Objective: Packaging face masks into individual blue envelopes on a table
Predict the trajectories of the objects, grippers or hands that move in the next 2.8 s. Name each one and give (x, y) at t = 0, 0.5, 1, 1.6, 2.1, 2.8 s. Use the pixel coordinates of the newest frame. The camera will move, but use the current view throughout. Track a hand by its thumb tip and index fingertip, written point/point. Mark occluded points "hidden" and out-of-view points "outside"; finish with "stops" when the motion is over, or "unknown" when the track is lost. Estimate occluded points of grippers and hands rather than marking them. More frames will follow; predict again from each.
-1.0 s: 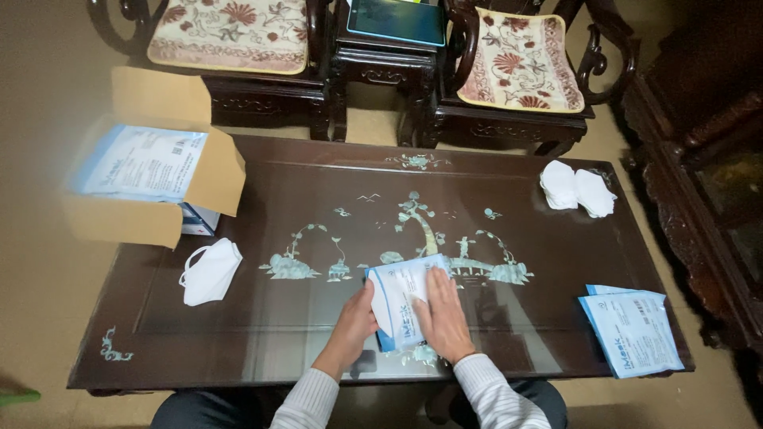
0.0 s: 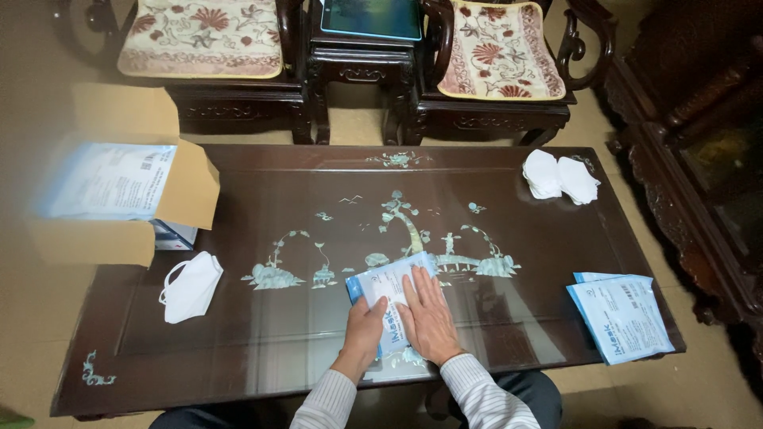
blue mask envelope: (395, 304) (393, 304) (416, 297) (488, 278) stops
white folded face mask: (192, 287) (192, 287) (192, 287) (192, 287) (196, 282) (306, 279)
left hand: (383, 298)/(385, 296) (380, 299)/(380, 309) (332, 304)/(331, 293) (313, 296)/(316, 286) (193, 302)/(165, 293) (290, 293)/(287, 286)
right hand: (400, 307)/(404, 274) (394, 310)/(402, 275) (409, 301)/(419, 272) (486, 279)/(492, 259) (483, 275)/(493, 258) (482, 288)/(503, 263)

